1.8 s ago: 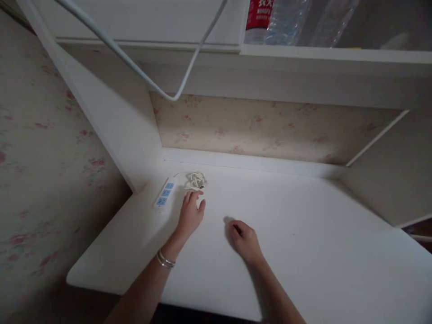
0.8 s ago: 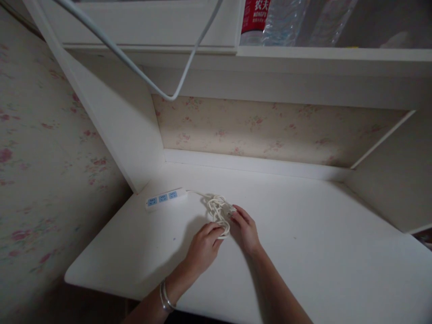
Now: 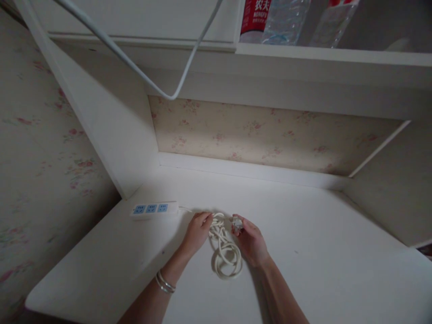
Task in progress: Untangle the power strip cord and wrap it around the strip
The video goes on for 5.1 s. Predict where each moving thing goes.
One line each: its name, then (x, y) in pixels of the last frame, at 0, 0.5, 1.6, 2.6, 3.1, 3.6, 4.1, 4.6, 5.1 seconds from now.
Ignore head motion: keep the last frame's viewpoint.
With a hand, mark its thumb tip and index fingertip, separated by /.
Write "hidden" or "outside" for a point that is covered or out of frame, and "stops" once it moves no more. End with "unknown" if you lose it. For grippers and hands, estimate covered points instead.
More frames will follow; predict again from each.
left hand: (213, 216)/(216, 217) (213, 216)/(216, 223) (207, 213)/(209, 219) (214, 216)/(213, 224) (213, 216)/(213, 215) (217, 220)/(214, 221) (222, 227)/(218, 219) (220, 227)/(214, 213) (216, 222)/(218, 218)
right hand: (242, 221)/(233, 218) (228, 233)/(224, 221) (222, 230)/(222, 228) (233, 221)/(233, 225) (235, 219)/(236, 216) (232, 231)/(228, 224) (228, 230)/(225, 228) (230, 229)/(228, 226) (226, 230)/(228, 232)

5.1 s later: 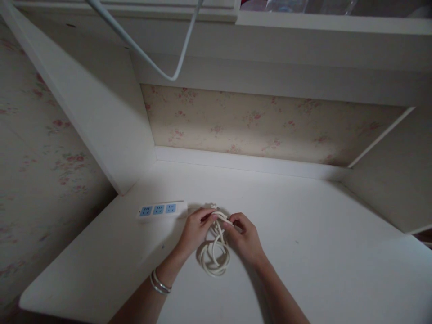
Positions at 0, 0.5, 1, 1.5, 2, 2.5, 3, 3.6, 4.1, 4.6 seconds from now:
white power strip with cord: (217, 231) (214, 231) (214, 234) (211, 233) (210, 233) (218, 234) (220, 236) (215, 241) (213, 244) (221, 238)
left hand: (216, 215)/(217, 211) (211, 210)/(212, 205) (213, 210)/(214, 207) (212, 209)/(215, 211) (211, 210)/(211, 210) (214, 214)/(216, 208) (221, 218)/(219, 215) (218, 216)/(212, 217) (212, 212)/(211, 220) (198, 202)/(202, 213)
right hand: (226, 223)/(229, 224) (230, 220)/(227, 219) (229, 223)/(228, 236) (234, 224)/(226, 228) (239, 214)/(235, 219) (251, 208)/(246, 208) (240, 212)/(240, 207) (229, 224)/(226, 214) (225, 226)/(231, 206) (242, 219)/(248, 205)

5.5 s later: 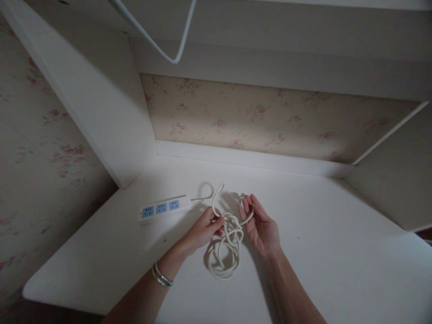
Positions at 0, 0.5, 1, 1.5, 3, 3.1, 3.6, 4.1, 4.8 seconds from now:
white power strip with cord: (227, 232) (215, 219) (217, 222) (217, 217) (216, 218) (215, 217) (219, 212) (209, 223) (204, 226)
left hand: (226, 218)/(221, 218) (214, 206)/(216, 206) (219, 209)/(222, 211) (229, 224)/(226, 212) unknown
right hand: (253, 208)/(253, 197) (244, 212)/(244, 208) (236, 217)/(236, 214) (229, 219)/(228, 216) (226, 223)/(222, 220) (227, 222)/(223, 219) (224, 224)/(216, 219) (233, 218)/(229, 218) (255, 215)/(248, 224)

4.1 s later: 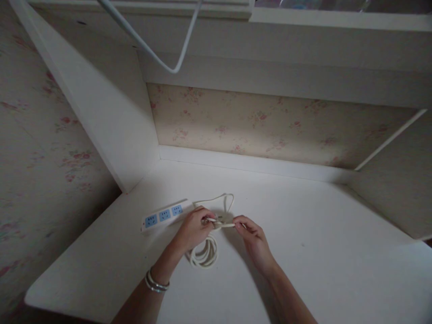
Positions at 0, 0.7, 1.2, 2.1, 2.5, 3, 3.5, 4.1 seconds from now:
left hand: (211, 222)/(217, 220) (213, 218)/(217, 221) (220, 223)/(224, 220) (217, 223)/(221, 214) (218, 231)/(221, 224) (219, 225)/(220, 208) (217, 224)/(218, 205) (222, 220)/(220, 215)
right hand: (236, 224)/(232, 224) (259, 221)/(251, 231) (264, 207)/(259, 212) (262, 208)/(256, 208) (257, 212)/(257, 201) (249, 218)/(251, 208) (247, 221)/(252, 216) (242, 221)/(242, 212)

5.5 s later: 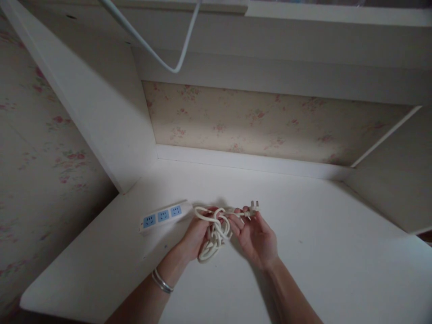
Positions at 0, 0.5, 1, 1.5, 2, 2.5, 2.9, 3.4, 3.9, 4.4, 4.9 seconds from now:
white power strip with cord: (217, 227) (215, 230) (214, 235) (214, 233) (213, 234) (216, 237) (216, 239) (219, 237) (223, 235) (220, 233) (214, 229)
left hand: (220, 212)/(220, 216) (213, 206)/(212, 203) (219, 213)/(217, 209) (222, 214)/(219, 216) (223, 216)/(221, 216) (220, 211)/(221, 214) (209, 204)/(209, 202) (218, 213)/(217, 202) (229, 233)/(231, 208) (220, 224)/(222, 217) unknown
right hand: (254, 211)/(245, 210) (250, 213)/(246, 203) (235, 222)/(231, 210) (229, 227)/(228, 212) (231, 227)/(224, 215) (229, 223)/(229, 221) (231, 221)/(234, 220) (238, 235)/(224, 225) (244, 216)/(232, 214) (261, 209)/(273, 202) (254, 209)/(259, 204)

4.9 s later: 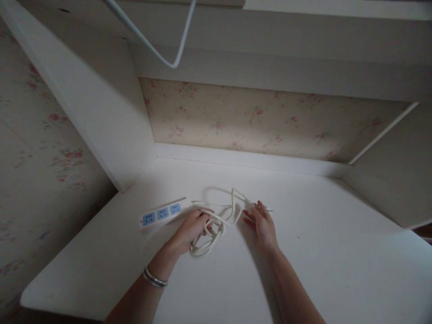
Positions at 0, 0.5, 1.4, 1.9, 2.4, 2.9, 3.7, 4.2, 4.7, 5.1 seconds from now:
white power strip with cord: (213, 226) (212, 228) (209, 223) (210, 223) (219, 222) (220, 218) (213, 218) (216, 216) (210, 211) (209, 217)
right hand: (252, 206)/(257, 201) (247, 209)/(251, 202) (248, 209)/(248, 205) (227, 229)/(224, 218) (236, 222)/(230, 214) (233, 223)/(227, 219) (232, 223)/(229, 224) (230, 223)/(223, 224) (240, 215)/(234, 219) (257, 214)/(254, 221)

